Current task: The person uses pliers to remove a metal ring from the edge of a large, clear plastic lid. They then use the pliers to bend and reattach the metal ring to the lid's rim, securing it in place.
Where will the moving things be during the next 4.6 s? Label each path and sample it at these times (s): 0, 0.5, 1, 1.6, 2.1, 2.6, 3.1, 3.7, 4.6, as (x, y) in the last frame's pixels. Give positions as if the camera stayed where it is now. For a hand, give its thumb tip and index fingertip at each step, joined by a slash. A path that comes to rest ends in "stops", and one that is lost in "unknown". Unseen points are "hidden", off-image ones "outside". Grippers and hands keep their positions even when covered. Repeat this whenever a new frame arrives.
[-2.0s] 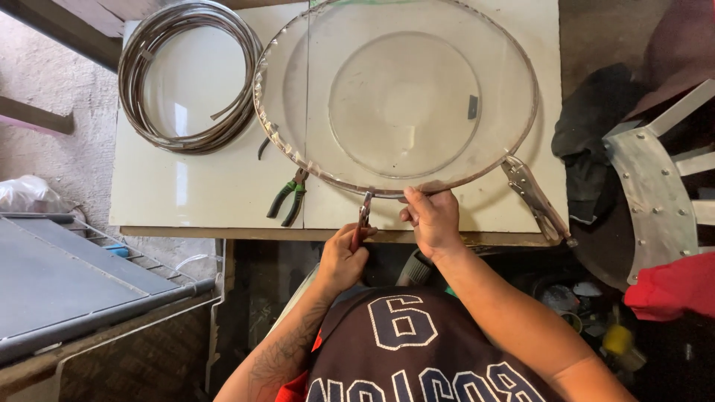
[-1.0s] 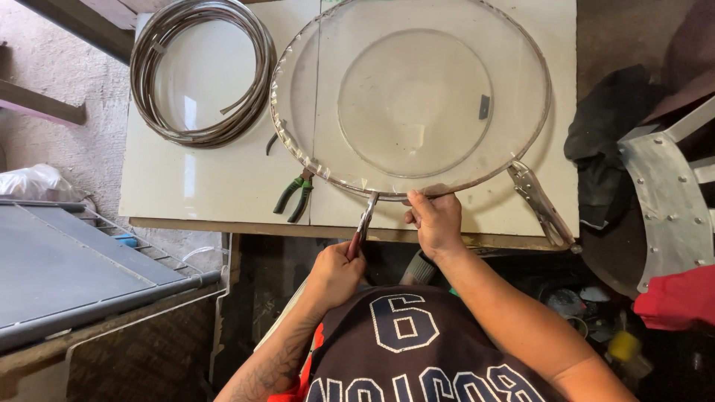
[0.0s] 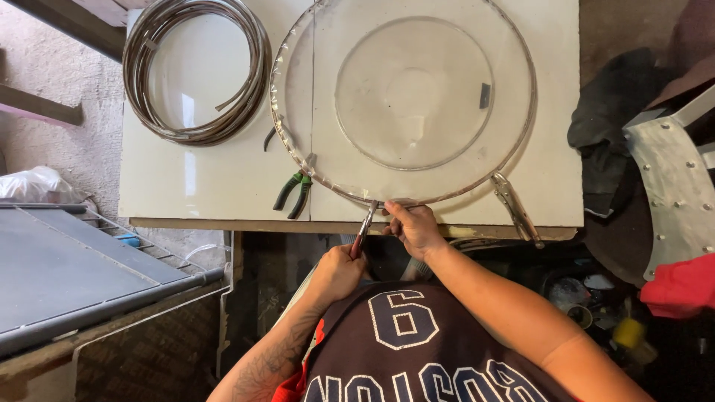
silver locking pliers: (515, 208) (526, 205) (524, 206) (524, 204) (526, 202) (550, 194) (560, 189) (561, 189) (552, 194)
left hand: (361, 263)/(360, 272) (374, 263)/(373, 270) (370, 265)/(368, 269) (371, 261)/(371, 267) (370, 257)/(374, 262) (366, 266)/(374, 249) (364, 267)/(374, 259) (366, 269)/(377, 247) (371, 263)/(373, 267)
right hand: (382, 200)/(389, 216) (392, 201)/(398, 214) (394, 204)/(399, 218) (395, 203)/(399, 220) (395, 202)/(400, 220) (405, 196)/(410, 212) stops

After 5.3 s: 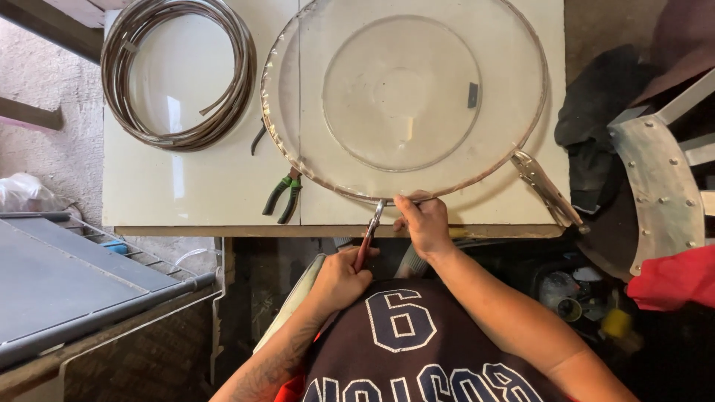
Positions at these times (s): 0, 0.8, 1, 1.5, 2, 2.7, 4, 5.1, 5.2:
large clear plastic lid with metal rim: (404, 90) (406, 91) (407, 91) (400, 90) (403, 98) (398, 100) outside (322, 120) (308, 123)
red-handled pliers: (368, 238) (370, 235) (369, 236) (343, 241) (310, 237) (298, 186) (298, 197) stops
silver locking pliers: (547, 192) (546, 192) (546, 194) (538, 196) (523, 202) (524, 214) outside (107, 354) (92, 351)
left hand: (366, 275)/(375, 258) (364, 269)/(367, 272) (363, 269)/(363, 273) (344, 277)/(350, 270) (326, 256)/(327, 251) (324, 209)/(301, 176) (186, 171)/(187, 176) (191, 222)/(189, 202) (196, 224)/(192, 205)
right hand: (393, 193)/(401, 216) (394, 191)/(403, 220) (394, 191)/(404, 219) (402, 202)/(400, 209) (409, 197)/(408, 212) (461, 184)/(462, 191) (63, 90)/(136, 100) (313, 104)/outside (283, 124)/(300, 25)

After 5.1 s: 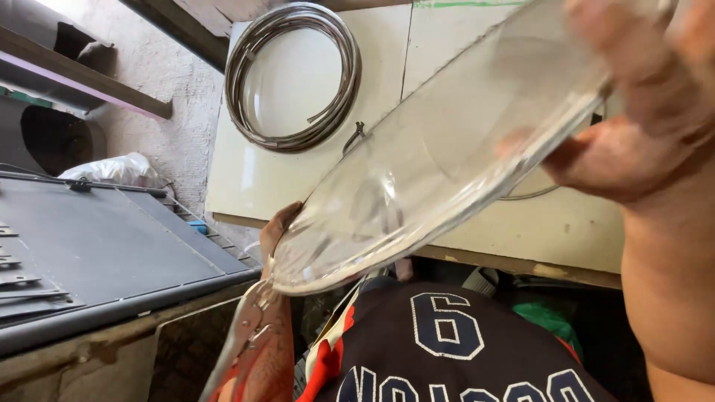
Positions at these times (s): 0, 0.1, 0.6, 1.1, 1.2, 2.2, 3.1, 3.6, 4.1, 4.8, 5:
large clear plastic lid with metal rim: (458, 145) (443, 147) (405, 147) (409, 150) (423, 149) (493, 180) (544, 181) (530, 176) (527, 152) (566, 124) (561, 124)
silver locking pliers: (244, 341) (234, 336) (199, 323) (202, 323) (211, 329) (328, 343) (368, 343) (407, 319) (440, 292) (556, 290) (551, 288)
left hand: (294, 223)/(293, 204) (298, 226)/(296, 206) (291, 220)/(287, 201) (287, 221)/(281, 202) (285, 222)/(278, 203) (303, 226)/(306, 215) (353, 237)/(362, 243) (392, 313)/(402, 312) (441, 317)/(438, 309) (574, 310)/(559, 288) (540, 304)/(529, 281)
right hand: (508, 141)/(585, 9) (501, 164)/(527, 66) (429, 137)/(479, 58) (430, 147)/(485, 66) (455, 172)/(503, 84) (586, 265)/(625, 218) (616, 291)/(672, 254) (618, 281)/(658, 255) (625, 242)/(649, 225) (557, 294)/(571, 280) (537, 292)/(558, 279)

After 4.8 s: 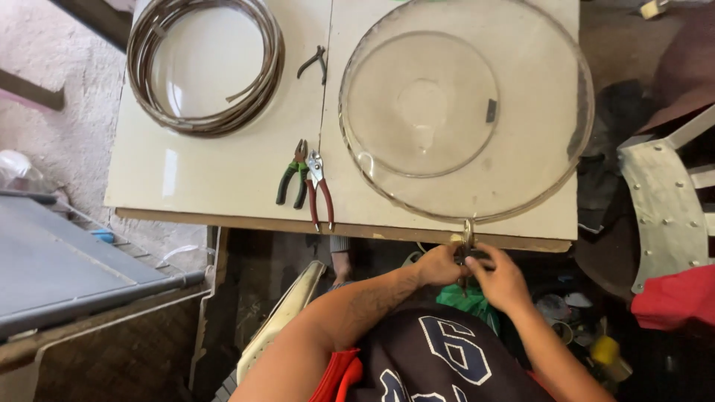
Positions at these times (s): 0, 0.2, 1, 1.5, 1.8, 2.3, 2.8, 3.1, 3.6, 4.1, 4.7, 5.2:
large clear plastic lid with metal rim: (466, 107) (461, 106) (448, 104) (449, 99) (451, 93) (462, 67) (468, 71) (473, 68) (475, 69) (470, 95) (465, 106) (469, 104)
silver locking pliers: (465, 255) (460, 252) (458, 231) (453, 248) (464, 249) (503, 238) (528, 247) (535, 241) (533, 239) (516, 252) (497, 255) (492, 248)
green and black pliers: (296, 173) (296, 173) (294, 169) (278, 158) (278, 149) (279, 158) stops
small black cutters: (315, 63) (315, 63) (315, 63) (315, 63) (315, 63) (319, 60) (314, 67) (304, 79) (316, 100) (338, 172) (337, 194) (324, 166)
left hand: (479, 269)/(468, 254) (451, 267)/(443, 250) (297, 197)/(286, 178) (281, 187)/(271, 167) (282, 151)/(272, 143) (329, 72)/(313, 42) (324, 88)/(312, 65) (316, 92)/(302, 76) (312, 93)/(313, 95) (333, 178)/(337, 175) (335, 200)/(332, 195) (342, 173)/(332, 169)
right hand: (467, 259)/(477, 246) (450, 259)/(468, 247) (402, 229)/(412, 231) (392, 207)/(394, 213) (391, 202)/(393, 213) (422, 186)/(423, 199) (438, 189)/(444, 189) (446, 179)/(453, 185) (442, 176)/(448, 188) (425, 194)/(433, 202) (415, 212)/(421, 216) (420, 204)/(418, 217)

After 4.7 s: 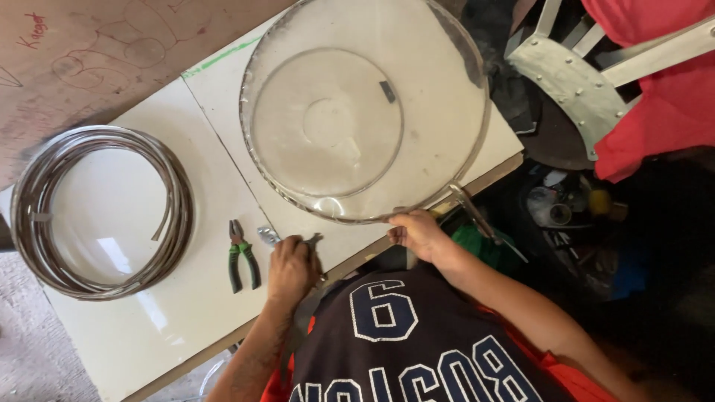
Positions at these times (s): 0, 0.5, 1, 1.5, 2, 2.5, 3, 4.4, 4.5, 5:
large clear plastic lid with metal rim: (364, 106) (366, 102) (365, 101) (363, 105) (356, 107) (355, 107) (357, 106) (361, 105) (360, 106) (382, 87)
silver locking pliers: (475, 212) (467, 207) (467, 211) (462, 211) (463, 210) (468, 207) (487, 220) (187, 287) (193, 299) (193, 299)
small black cutters: (311, 245) (284, 232) (274, 239) stops
left hand: (313, 255)/(307, 252) (303, 231)/(291, 234) (329, 209)/(329, 218) (336, 209)/(337, 222) (338, 213)/(333, 223) (336, 213)/(331, 223) (340, 226)/(331, 239) (224, 280)/(202, 278) (248, 262)/(228, 258) (217, 258)/(186, 268)
right hand: (386, 220)/(393, 219) (385, 211)/(390, 219) (473, 242)/(478, 223) (474, 232)/(482, 229) (474, 232)/(482, 234) (480, 221)/(488, 225) (489, 234)/(509, 250) (404, 207)/(421, 206) (407, 205)/(420, 201) (435, 165)/(438, 158)

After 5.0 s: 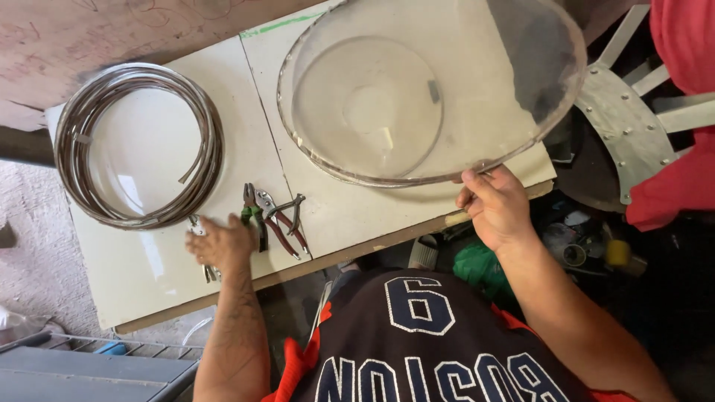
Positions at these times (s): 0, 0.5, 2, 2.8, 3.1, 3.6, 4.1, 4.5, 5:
large clear plastic lid with metal rim: (431, 85) (419, 84) (423, 81) (423, 62) (423, 47) (425, 48) (421, 65) (407, 95) (378, 100)
silver locking pliers: (204, 248) (222, 228) (243, 228) stops
small black cutters: (292, 209) (292, 209) (308, 207) (330, 222) (331, 222) (331, 222) (330, 217) (333, 215) (318, 213)
left hand: (234, 216)/(203, 219) (246, 237)/(238, 230) (309, 221)/(302, 213) (333, 225)/(324, 227) (332, 227)/(323, 228) (330, 227)/(322, 228) (332, 227)/(322, 223) (339, 222)/(336, 229) (314, 195)/(312, 204)
right hand: (466, 171)/(470, 166) (471, 167)/(471, 159) (486, 159)/(489, 164) (493, 145)/(485, 119) (497, 137)/(489, 97) (498, 138)/(487, 97) (484, 154)/(475, 126) (441, 202)/(440, 202) (448, 186)/(429, 180)

